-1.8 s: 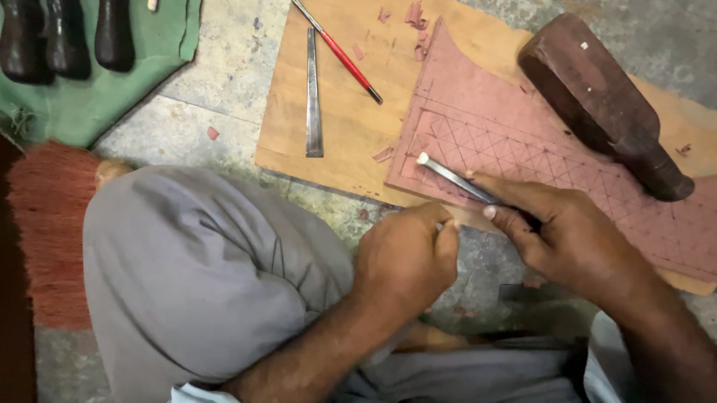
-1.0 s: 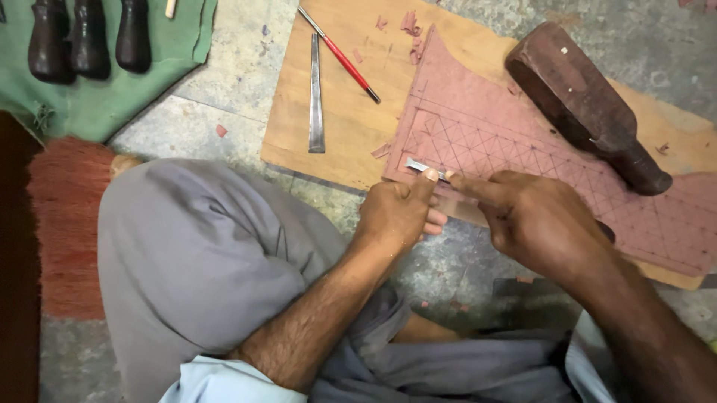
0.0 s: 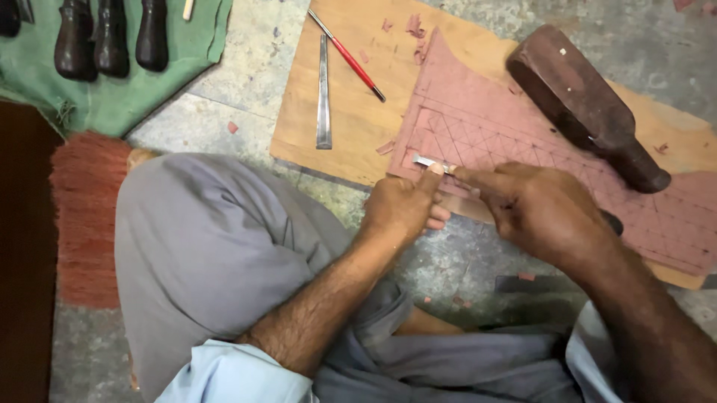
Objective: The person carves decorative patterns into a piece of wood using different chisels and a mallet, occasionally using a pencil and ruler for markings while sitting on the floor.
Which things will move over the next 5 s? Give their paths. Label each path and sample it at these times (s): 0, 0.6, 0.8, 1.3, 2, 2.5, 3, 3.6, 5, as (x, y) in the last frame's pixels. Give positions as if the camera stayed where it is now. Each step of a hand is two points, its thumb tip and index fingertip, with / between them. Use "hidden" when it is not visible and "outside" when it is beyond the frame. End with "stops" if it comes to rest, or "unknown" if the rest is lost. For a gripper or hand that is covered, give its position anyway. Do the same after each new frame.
flat chisel with dark wooden handle: (510, 193) (505, 178) (510, 190) (499, 184) (504, 189) (500, 186) stops
left hand: (439, 166)/(439, 203) (432, 162)/(434, 203) (439, 167)/(437, 206) (438, 167)/(437, 206) (442, 230)/(439, 195) (444, 252)/(438, 240) (447, 261)/(441, 243) (441, 269)/(438, 235) (442, 263)/(439, 235)
right hand: (480, 199)/(459, 177) (478, 189)/(459, 169) (478, 196)/(457, 175) (476, 189)/(451, 170) (483, 194)/(459, 162) (473, 192)/(448, 173) (475, 194)/(452, 171) (474, 189)/(447, 167) (476, 188)/(455, 167)

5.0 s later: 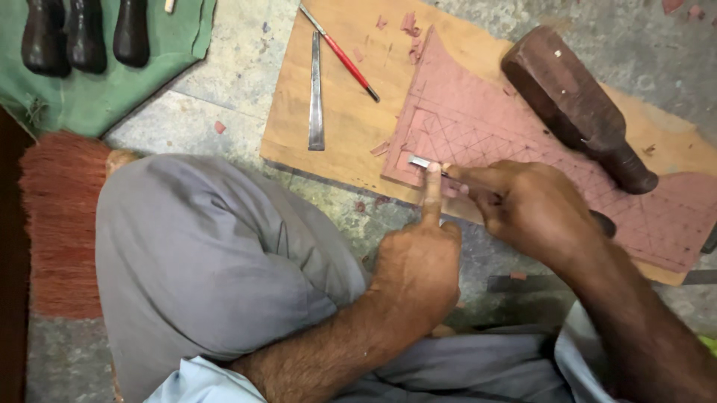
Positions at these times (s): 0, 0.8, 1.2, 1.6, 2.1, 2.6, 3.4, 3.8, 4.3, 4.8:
right hand: (476, 198)/(454, 176) (460, 196)/(443, 176) (474, 201)/(453, 183) (478, 200)/(455, 176) (478, 204)/(458, 179) (474, 198)/(454, 183) (468, 199)/(454, 173) (475, 204)/(459, 174) (477, 204)/(458, 174) (471, 195)/(455, 172)

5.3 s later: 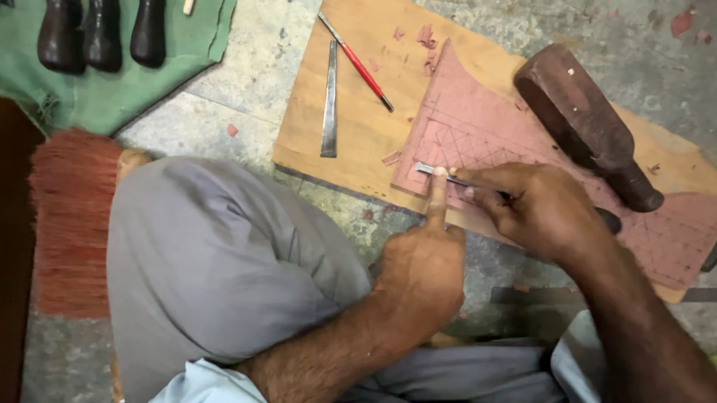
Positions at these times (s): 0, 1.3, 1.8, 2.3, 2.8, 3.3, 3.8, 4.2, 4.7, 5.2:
flat chisel with dark wooden handle: (509, 196) (510, 218) (513, 220) (515, 219) (514, 217) (513, 215) (518, 214) (513, 210) (506, 205) (514, 226)
left hand: (442, 276)/(442, 235) (443, 192)/(454, 208) (444, 191)/(454, 210) (446, 190)/(456, 208) (445, 190)/(456, 207) (443, 189)/(455, 203) (447, 190)/(458, 203) (444, 187)/(455, 199) (441, 187)/(453, 200) (449, 195)/(462, 213)
right hand: (474, 200)/(459, 178) (480, 218)/(461, 189) (481, 218)/(463, 190) (481, 218)/(464, 190) (482, 211)/(464, 192) (479, 214)/(462, 190) (480, 212)/(464, 189) (481, 209)/(462, 189) (477, 207)/(457, 183) (486, 224)/(467, 194)

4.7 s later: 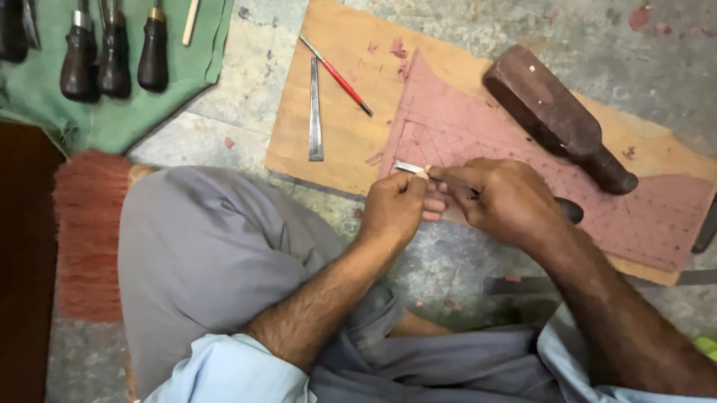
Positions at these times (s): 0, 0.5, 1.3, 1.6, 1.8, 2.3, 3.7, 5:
flat chisel with dark wooden handle: (482, 191) (490, 209) (488, 209) (481, 207) (473, 204) (483, 208) (494, 177) (490, 202)
left hand: (423, 180)/(436, 193) (430, 187)/(445, 204) (424, 186)/(442, 204) (420, 186)/(438, 204) (415, 187)/(436, 202) (422, 185)/(441, 202) (413, 214)/(393, 170) (428, 181)/(438, 203)
right hand: (454, 194)/(434, 173) (462, 208)/(443, 182) (454, 207)/(439, 189) (451, 204)/(432, 187) (446, 204)/(430, 183) (448, 203)/(435, 186) (459, 181)/(451, 153) (454, 198)/(441, 184)

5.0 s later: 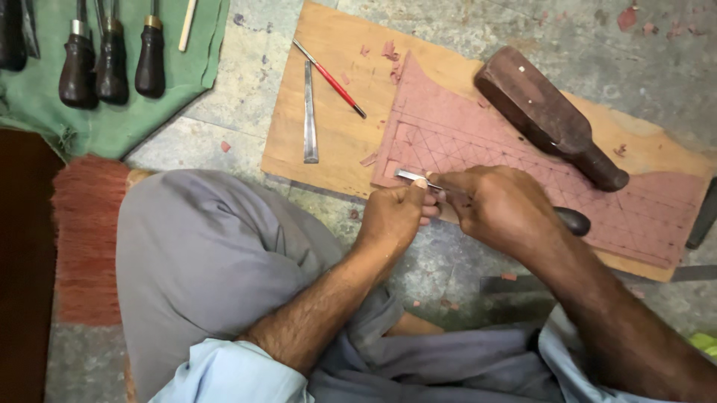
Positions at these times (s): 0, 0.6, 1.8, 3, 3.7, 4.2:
flat chisel with dark wooden handle: (483, 198) (473, 199) (474, 199) (477, 204) (458, 241) (469, 262)
right hand: (446, 195)/(433, 182) (440, 194)/(428, 181) (439, 190)/(426, 178) (440, 198)/(427, 177) (431, 195)/(417, 189) (430, 201)/(414, 197)

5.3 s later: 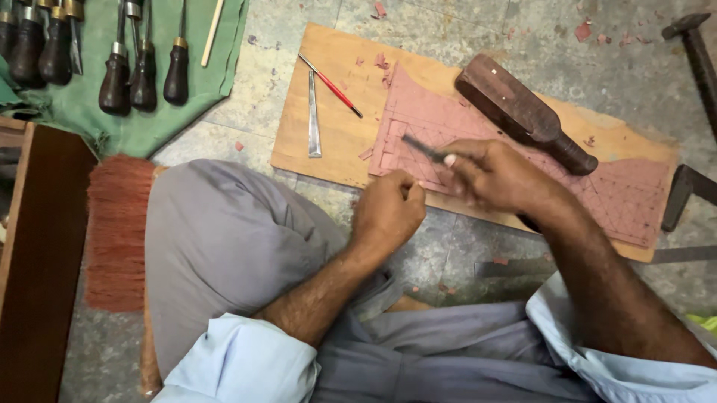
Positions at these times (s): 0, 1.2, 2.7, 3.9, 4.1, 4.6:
flat chisel with dark wooden handle: (468, 176) (493, 161) stops
handleless flat steel chisel: (314, 115) (292, 102) (372, 144) (409, 166) stops
dark wooden mallet: (520, 111) (538, 114) (509, 115) (527, 94) (527, 92) (527, 86)
left hand: (420, 185)/(415, 192) (294, 125)/(275, 111) (388, 153)/(368, 141) (412, 172)/(397, 167) (414, 183)/(399, 179) (413, 176)/(396, 166)
right hand: (450, 168)/(436, 166) (518, 137)/(560, 95) (495, 157)/(561, 101) (511, 128)/(543, 76) (508, 123)/(542, 76) (512, 111)/(544, 68)

